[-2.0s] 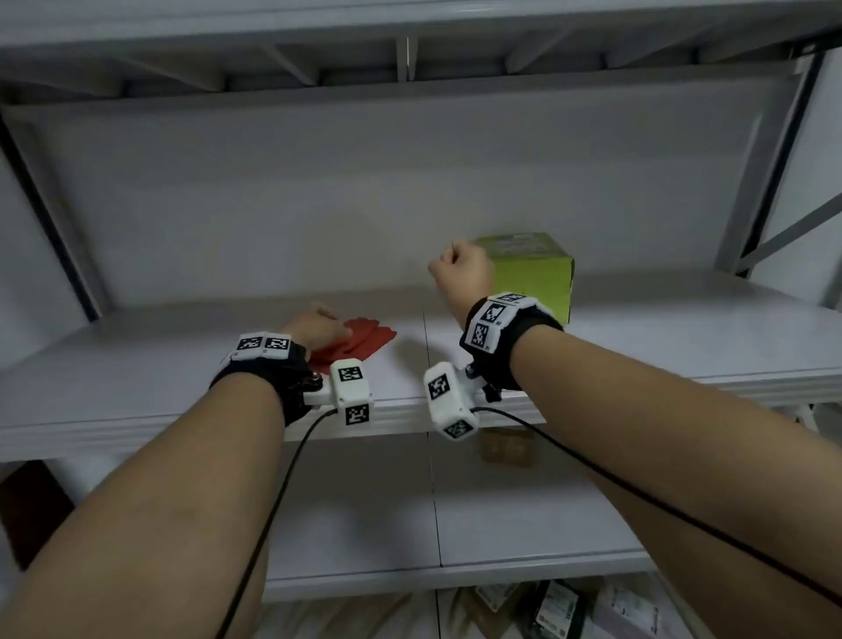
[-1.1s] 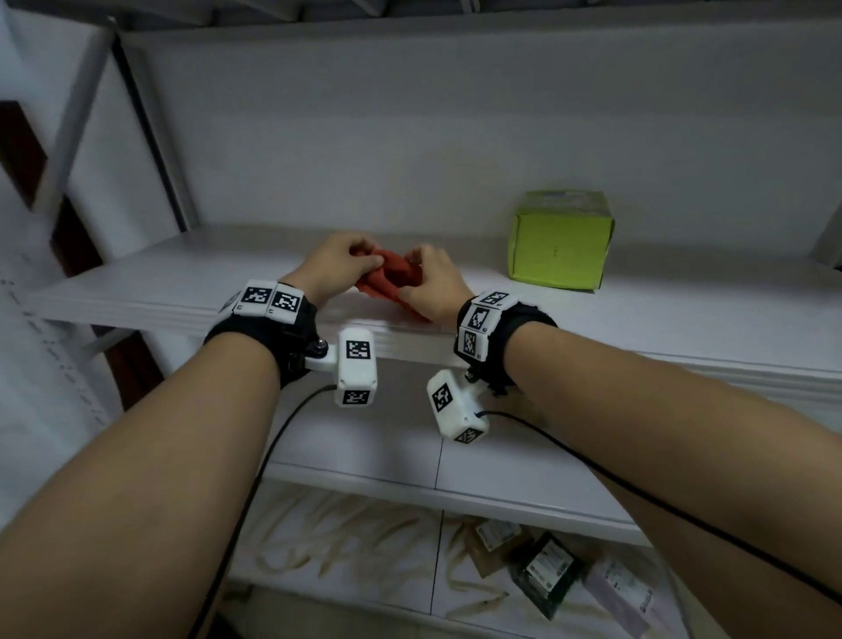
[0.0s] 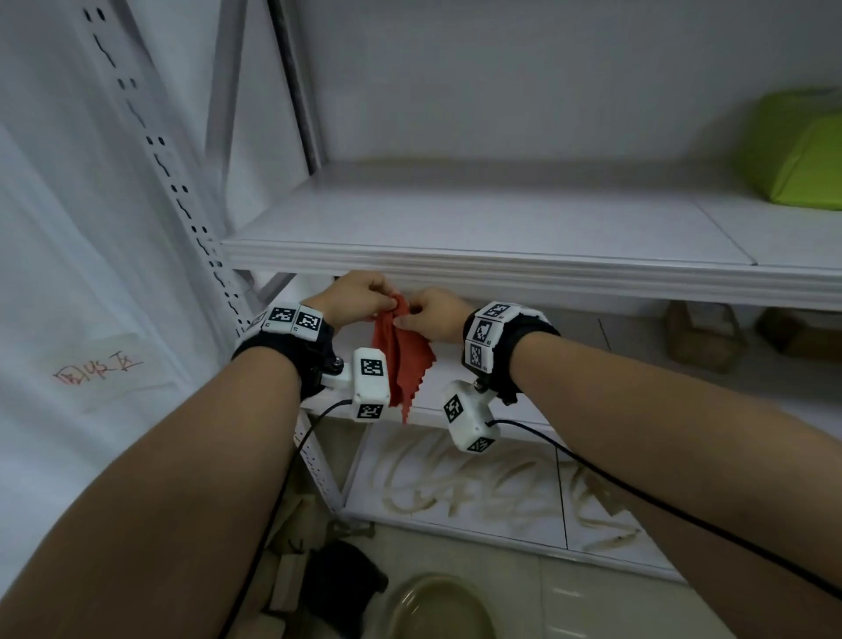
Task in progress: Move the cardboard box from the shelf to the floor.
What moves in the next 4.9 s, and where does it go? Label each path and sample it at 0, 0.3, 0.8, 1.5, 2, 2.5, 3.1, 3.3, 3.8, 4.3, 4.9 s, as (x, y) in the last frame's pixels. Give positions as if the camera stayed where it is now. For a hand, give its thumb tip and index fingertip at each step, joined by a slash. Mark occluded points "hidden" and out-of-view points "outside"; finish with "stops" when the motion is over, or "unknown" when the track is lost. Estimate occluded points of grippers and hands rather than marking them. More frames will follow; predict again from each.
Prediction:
red rag: (405, 356) (370, 359) (388, 367) (410, 411) (470, 474) (491, 504) (570, 529) (603, 538) (671, 506) (669, 495) (636, 479)
brown cardboard box with white label: (603, 491) (603, 491) (603, 491) (603, 491) (603, 491) (603, 491) (603, 491) (603, 491) (603, 491) (629, 481) (586, 463)
left hand: (391, 305)/(399, 301) (360, 309)/(366, 307) (382, 313)/(391, 310) (396, 370)/(400, 370) (457, 445)/(460, 443) (484, 484)/(486, 481) (567, 503)/(575, 503) (592, 503)/(600, 501) (617, 496)/(611, 486) (633, 508)/(627, 468) (592, 488)/(581, 456)
right hand: (396, 320)/(400, 328) (363, 324)/(372, 335) (384, 330)/(389, 341) (411, 385)/(413, 381) (465, 465)/(465, 459) (487, 503)/(485, 486) (567, 531)/(564, 511) (602, 523)/(602, 523) (673, 498)/(685, 497) (675, 493)/(676, 490) (640, 476)/(642, 473)

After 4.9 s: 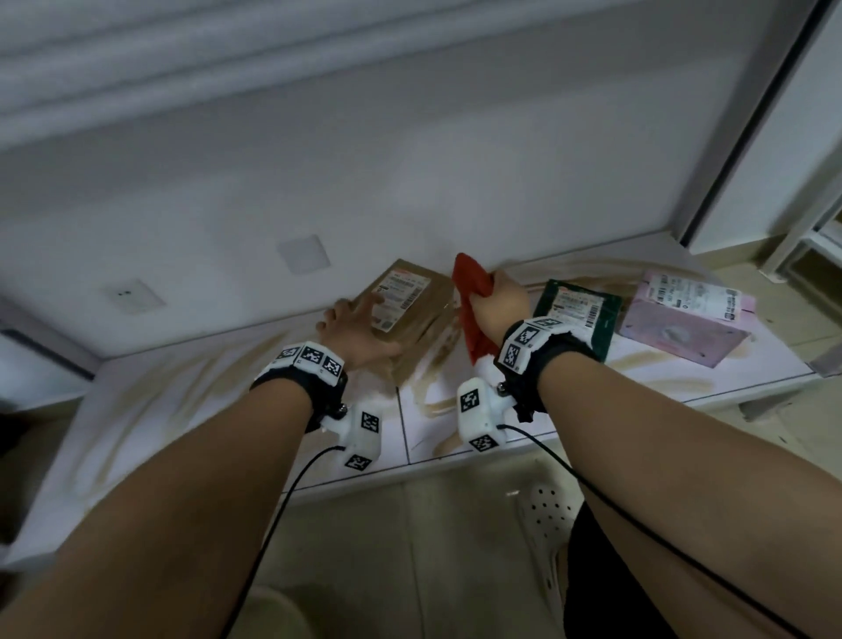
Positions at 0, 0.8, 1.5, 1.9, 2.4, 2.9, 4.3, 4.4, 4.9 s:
red rag: (471, 303) (94, 537) (71, 609) (93, 607) (227, 536) (368, 431) (430, 407) (451, 402) (483, 390)
brown cardboard box with white label: (403, 314) outside outside outside stops
dark green box with white label: (579, 316) (579, 316) (579, 316) (579, 316) (579, 316) (579, 316) (560, 331) (555, 333) (512, 322)
left hand: (402, 348)/(380, 300) outside outside outside (91, 515)/(76, 490) (359, 439)/(344, 427) (441, 377)/(450, 356) (461, 383)/(468, 346) (483, 380)/(504, 353)
right hand: (474, 292)/(481, 289) (70, 531)/(93, 516) (46, 602)/(67, 575) (67, 602)/(93, 578) (202, 516)/(227, 489) (424, 400)/(426, 385) (546, 368)/(585, 362) (548, 370)/(589, 359) (520, 346)/(544, 325)

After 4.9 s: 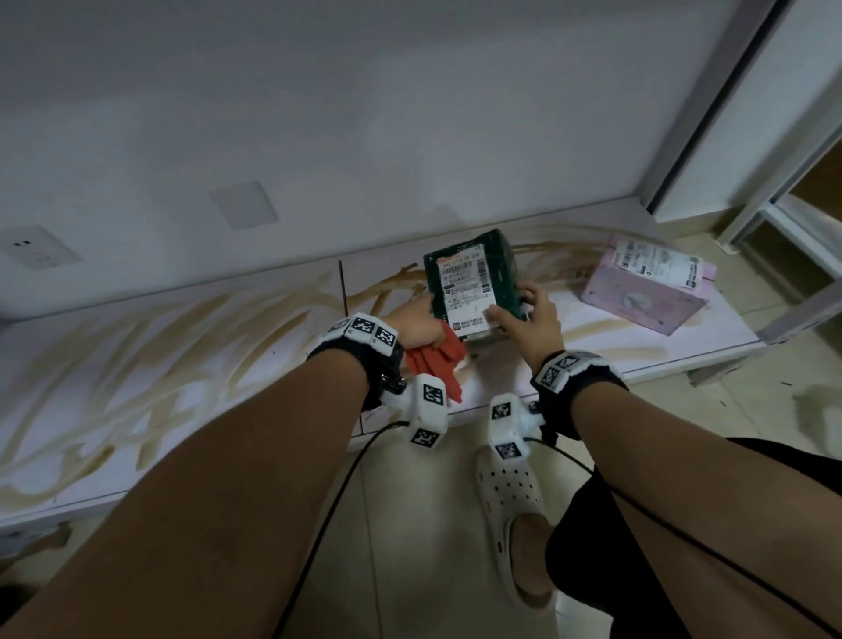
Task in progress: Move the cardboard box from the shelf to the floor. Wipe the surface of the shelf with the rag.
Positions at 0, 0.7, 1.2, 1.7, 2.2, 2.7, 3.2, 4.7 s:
red rag: (438, 358) (170, 433) outside outside outside hidden hidden (472, 316)
dark green box with white label: (474, 286) (326, 293) outside outside outside outside hidden hidden
left hand: (437, 347)/(461, 318) (161, 425)/(170, 320) outside outside outside outside outside (487, 279)/(509, 280)
right hand: (479, 310)/(505, 288) (287, 287)/(343, 289) outside outside outside outside outside (662, 298)/(678, 290)

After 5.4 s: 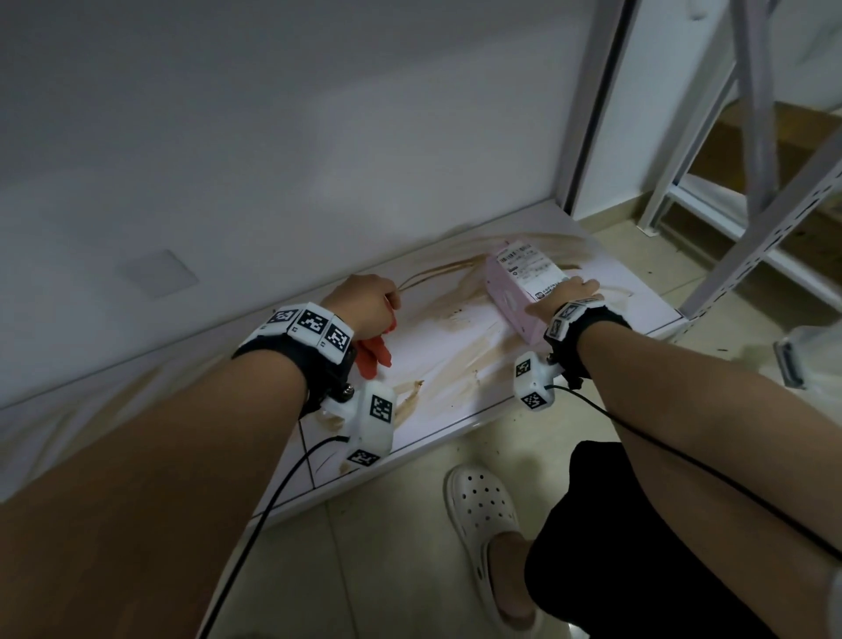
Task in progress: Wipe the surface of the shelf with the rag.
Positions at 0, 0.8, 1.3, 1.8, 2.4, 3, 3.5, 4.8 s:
red rag: (374, 349) outside hidden hidden hidden hidden outside outside
pink box with white label: (525, 285) outside outside outside outside stops
left hand: (376, 320)/(401, 313) outside unknown
right hand: (523, 307)/(572, 286) outside outside outside unknown

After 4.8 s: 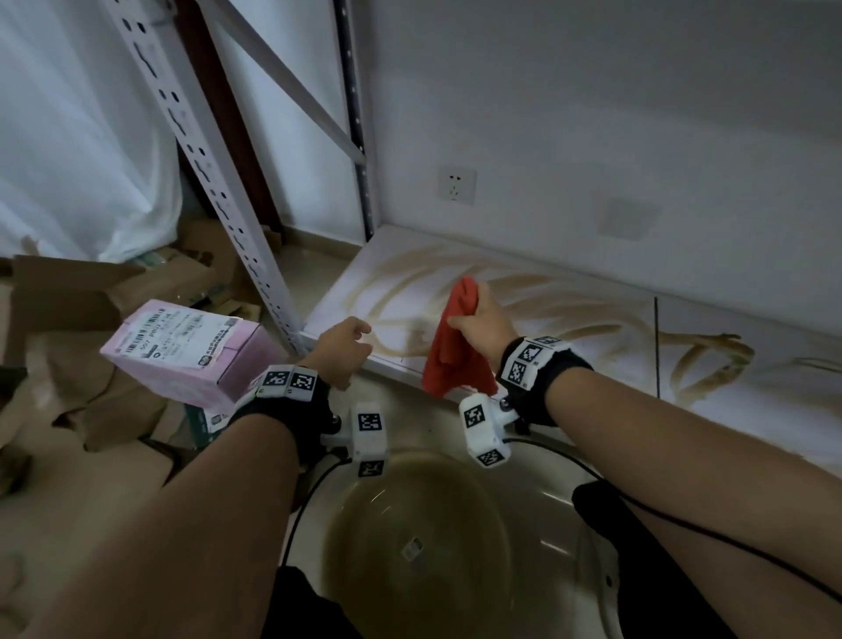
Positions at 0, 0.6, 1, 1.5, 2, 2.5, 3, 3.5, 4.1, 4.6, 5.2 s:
red rag: (455, 348) (447, 337) (437, 372) (424, 362) (445, 362) (449, 340) (416, 336) (392, 359) (404, 350) (401, 325) (389, 314)
left hand: (367, 344)/(369, 328) (370, 354)/(374, 343) (367, 362)/(370, 354) (367, 356)/(374, 350) (363, 347)/(370, 342) (361, 340)/(368, 336) (352, 344)/(355, 342) (348, 339)/(347, 337) (342, 346)/(341, 341) (343, 342)/(342, 339) (345, 350)/(342, 342)
right hand: (447, 319)/(461, 285) (446, 333)/(429, 313) (449, 384)/(431, 353) (434, 383)/(410, 357) (455, 385)/(431, 360) (459, 359)/(436, 333) (426, 355)/(399, 332) (405, 376)/(377, 363) (418, 368)/(390, 355) (417, 342)/(389, 326) (405, 330)/(377, 316)

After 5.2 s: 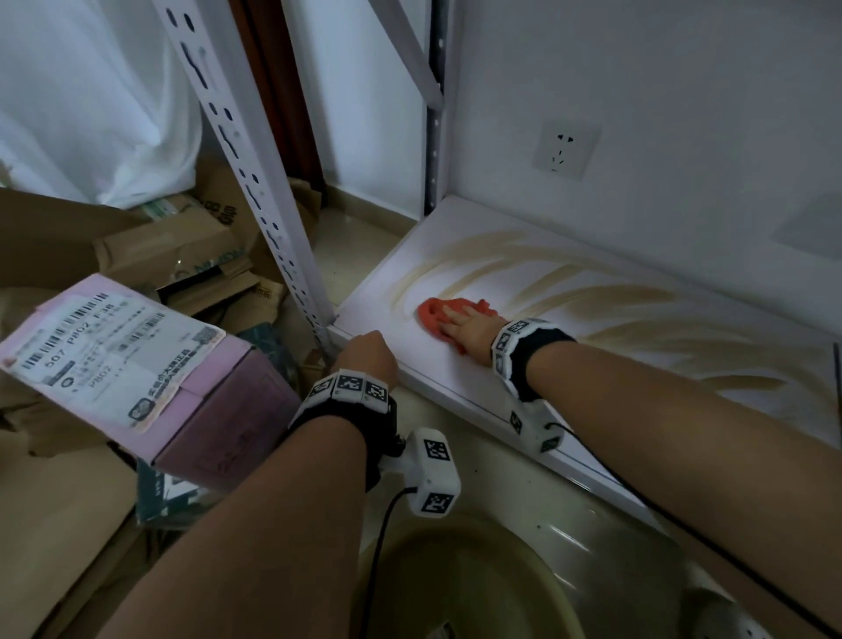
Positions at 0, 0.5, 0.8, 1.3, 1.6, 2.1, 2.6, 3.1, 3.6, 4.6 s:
red rag: (447, 319) (440, 338) (467, 333) (486, 336) (429, 334) (420, 307) (402, 315) (474, 304) (407, 300) (436, 289)
left hand: (382, 363)/(379, 349) (388, 366)/(385, 352) (407, 353)/(408, 338) (491, 359)/(497, 342) (451, 344)/(429, 332) (461, 318)/(432, 288) (430, 321)/(416, 304) (485, 324)/(478, 300) (425, 318)/(412, 294) (381, 320)/(369, 325)
right hand: (468, 344)/(430, 318) (455, 359)/(411, 344) (483, 367)/(452, 329) (579, 338)/(556, 312) (573, 337)/(548, 313) (581, 336)/(560, 309) (554, 323)/(546, 304) (563, 333)/(555, 307) (553, 343)/(532, 312) (434, 311)/(415, 292)

